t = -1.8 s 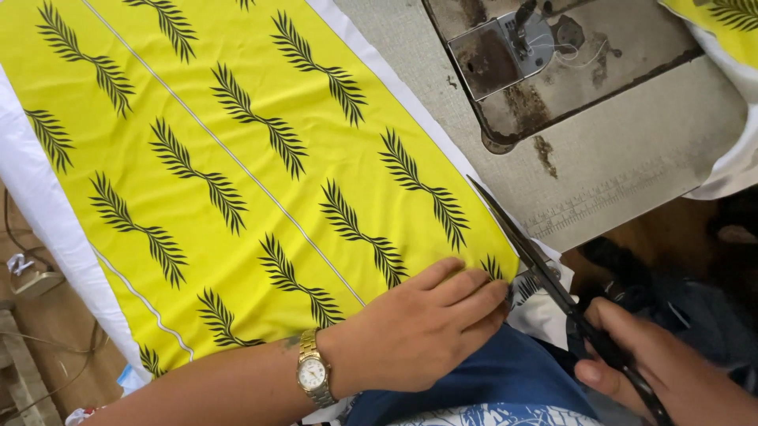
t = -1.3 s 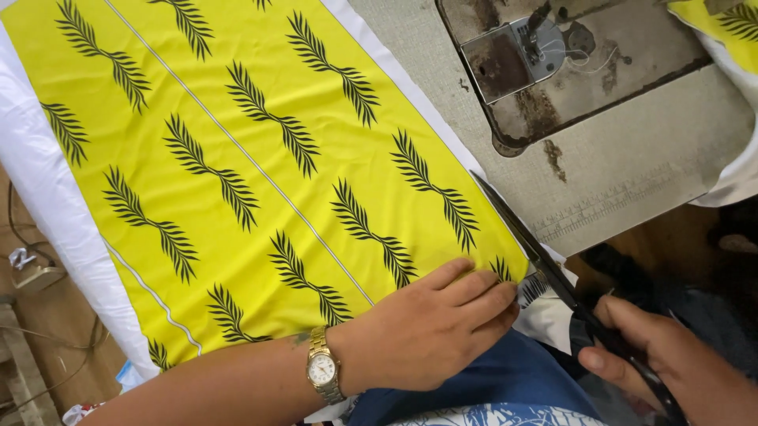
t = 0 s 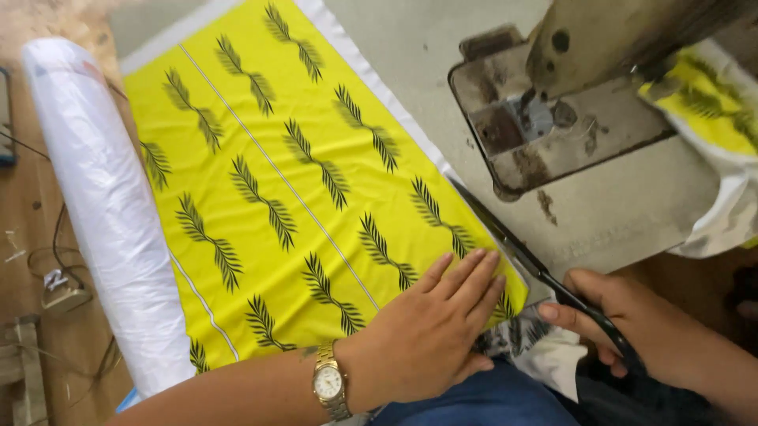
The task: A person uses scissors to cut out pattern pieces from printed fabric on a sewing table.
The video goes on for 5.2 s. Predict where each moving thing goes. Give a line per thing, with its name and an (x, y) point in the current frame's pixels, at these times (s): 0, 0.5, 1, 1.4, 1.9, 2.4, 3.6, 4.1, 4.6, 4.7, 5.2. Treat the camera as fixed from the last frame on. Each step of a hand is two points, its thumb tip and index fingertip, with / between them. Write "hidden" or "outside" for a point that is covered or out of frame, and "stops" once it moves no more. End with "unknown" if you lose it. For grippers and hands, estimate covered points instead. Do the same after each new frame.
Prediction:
black tailor's scissors: (540, 272) (547, 269) (519, 249) (508, 230) (494, 210) (472, 193) (430, 139) (412, 115) (384, 92) (382, 91) (361, 68)
left hand: (496, 364)/(504, 280) (504, 335)/(514, 253) (499, 331)/(517, 260) (501, 331)/(515, 264) (502, 330)/(523, 259) (503, 333)/(522, 266) (507, 332)/(528, 261) (505, 330)/(527, 261) (498, 327)/(519, 256) stops
right hand: (537, 310)/(588, 321) (542, 299)/(577, 315) (505, 284)/(558, 293) (501, 258)/(532, 276) (490, 234)/(522, 252) (467, 221)/(507, 233) (420, 164)/(466, 170) (395, 136)/(424, 139) (367, 105)/(407, 129) (363, 106)/(397, 134) (341, 80)/(380, 114)

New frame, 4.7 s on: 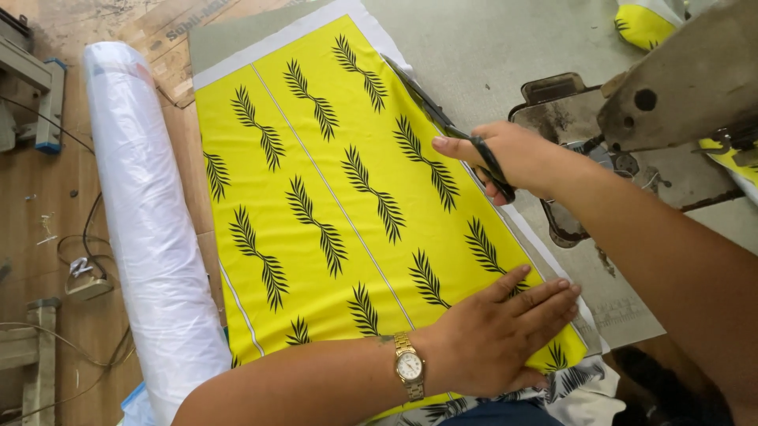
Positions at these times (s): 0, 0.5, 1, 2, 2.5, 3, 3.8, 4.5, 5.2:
black tailor's scissors: (454, 130) (435, 106) (425, 87) (414, 66) (404, 59) (394, 52) (521, 117) (619, 305) (622, 335)
yellow leaf-print fabric: (352, 222) (353, 220) (356, 217) (354, 222) (354, 224) (356, 225) (369, 251) (365, 238) (415, 215)
left hand: (553, 383)/(578, 310) (551, 382)/(575, 308) (555, 384)/(578, 306) (559, 393)/(584, 317) (560, 396)/(587, 319) (559, 398)/(586, 322) outside/(639, 420) (286, 84)/(215, 62) (443, 269)/(410, 189)
right hand: (434, 143)/(461, 172) (415, 117)/(446, 151) (403, 97)/(444, 129) (392, 82)/(430, 100) (385, 76)/(419, 86) (370, 66)/(404, 77) (501, 137)/(545, 167) (632, 369)/(645, 349) (639, 404)/(678, 384)

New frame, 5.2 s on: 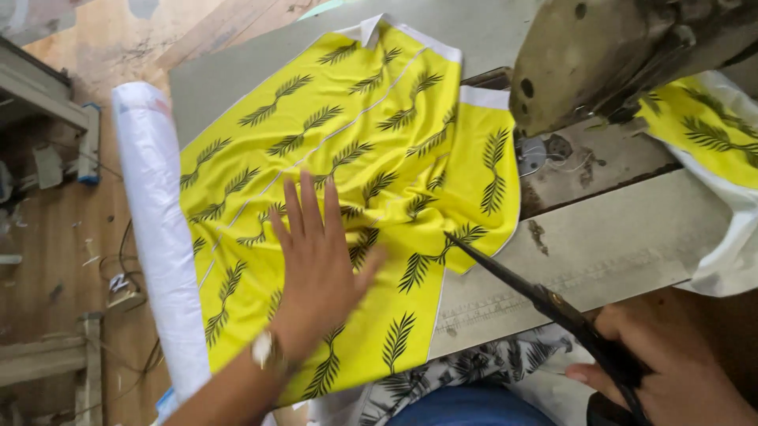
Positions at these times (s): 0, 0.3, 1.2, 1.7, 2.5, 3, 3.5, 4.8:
black tailor's scissors: (557, 308) (570, 291) (501, 262) (523, 227) (624, 399) (591, 412) (594, 406) (613, 375)
yellow leaf-print fabric: (349, 207) (331, 218) (348, 232) (354, 219) (335, 221) (335, 220) (339, 219) (329, 219)
left hand: (384, 254)/(339, 184) (218, 363)/(223, 286) (416, 134)/(415, 97) (368, 130)/(339, 92) (420, 254)/(389, 184) (421, 260)/(389, 188) (423, 261)/(389, 189) (502, 395)/(545, 327)
right hand: (571, 371)/(607, 350) (583, 362)/(601, 349) (512, 321)/(531, 309) (521, 281)/(536, 272) outside outside outside outside

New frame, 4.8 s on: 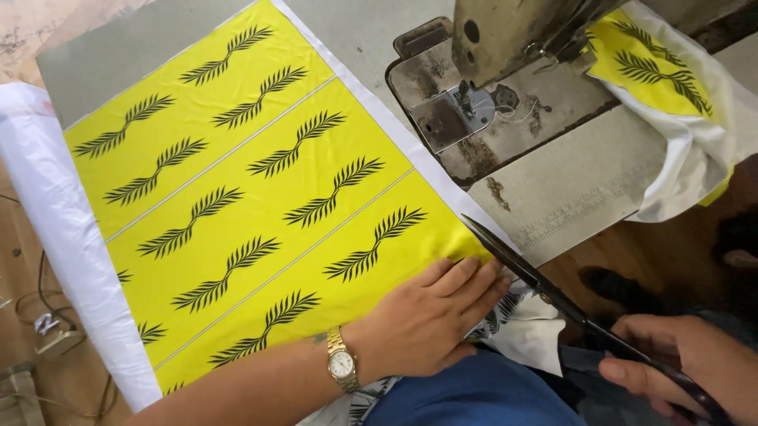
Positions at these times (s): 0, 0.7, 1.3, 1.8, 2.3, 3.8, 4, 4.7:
black tailor's scissors: (573, 312) (583, 315) (539, 297) (528, 288) (510, 260) (425, 166) (415, 157) (382, 120)
left hand: (478, 358)/(509, 284) (475, 347)/(509, 285) (476, 333)/(510, 284) (468, 330)/(507, 283) (467, 330)/(505, 288) (464, 335)/(507, 298) stops
right hand: (600, 363)/(620, 373) (620, 340)/(636, 371) (546, 343)/(534, 339) (542, 331)/(544, 308) (509, 290)/(526, 305) (419, 176)/(452, 207) (408, 171)/(438, 195) (365, 129)/(406, 150)

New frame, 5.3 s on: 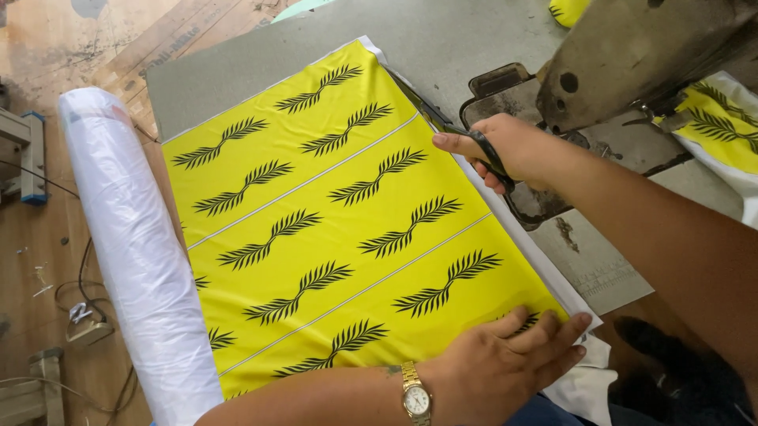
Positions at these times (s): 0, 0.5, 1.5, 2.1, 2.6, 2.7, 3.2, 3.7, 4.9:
black tailor's scissors: (452, 129) (441, 108) (413, 84) (573, 288) (669, 334) (616, 302) (621, 313) (612, 288) hidden
yellow leaf-print fabric: (353, 237) (356, 232) (360, 228) (350, 260) (331, 192) (366, 213) (377, 233) (359, 204) (362, 220)
left hand: (530, 372)/(582, 353) (540, 368)/(583, 348) (534, 362)/(554, 339) (330, 256)/(246, 215) (407, 165)/(391, 96) (460, 207)/(459, 136) (367, 232)/(319, 177) (451, 238)/(411, 175) (372, 99)/(325, 65)
right hand: (434, 139)/(473, 156) (418, 117)/(459, 133) (389, 93)/(421, 108) (586, 347)/(623, 329) (678, 401)/(705, 360) (631, 367)/(652, 331) (656, 387)/(678, 353) (624, 348)/(656, 325) unknown

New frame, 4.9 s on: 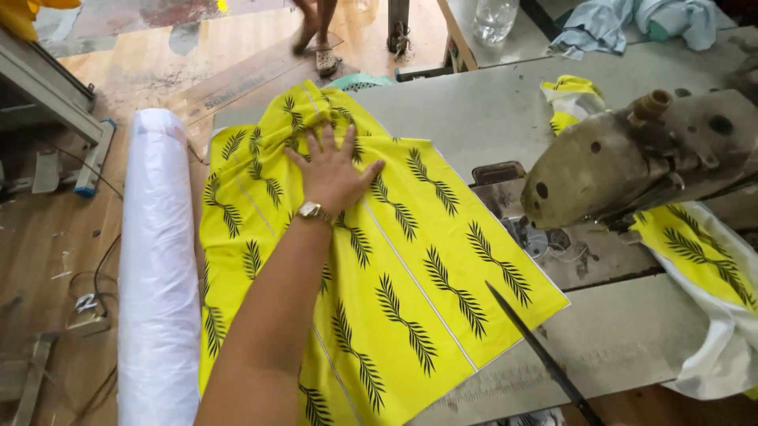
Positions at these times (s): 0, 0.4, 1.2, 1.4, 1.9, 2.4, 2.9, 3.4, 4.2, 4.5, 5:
black tailor's scissors: hidden (556, 391) outside outside outside outside outside outside (516, 423) (511, 420) outside
yellow leaf-print fabric: (355, 260) (346, 236) (340, 263) (343, 265) (351, 264) (350, 262) (348, 264) (350, 263) (352, 264) (352, 265) (358, 268)
left hand: (382, 161)/(351, 130) (356, 138)/(350, 126) (390, 295)/(349, 237) (416, 339)/(428, 280) (427, 348)/(404, 254) (413, 352)/(365, 251) (414, 350)/(355, 253) (413, 351)/(352, 253) (411, 356)/(350, 255) (410, 363)/(349, 260) (440, 401)/(456, 324)

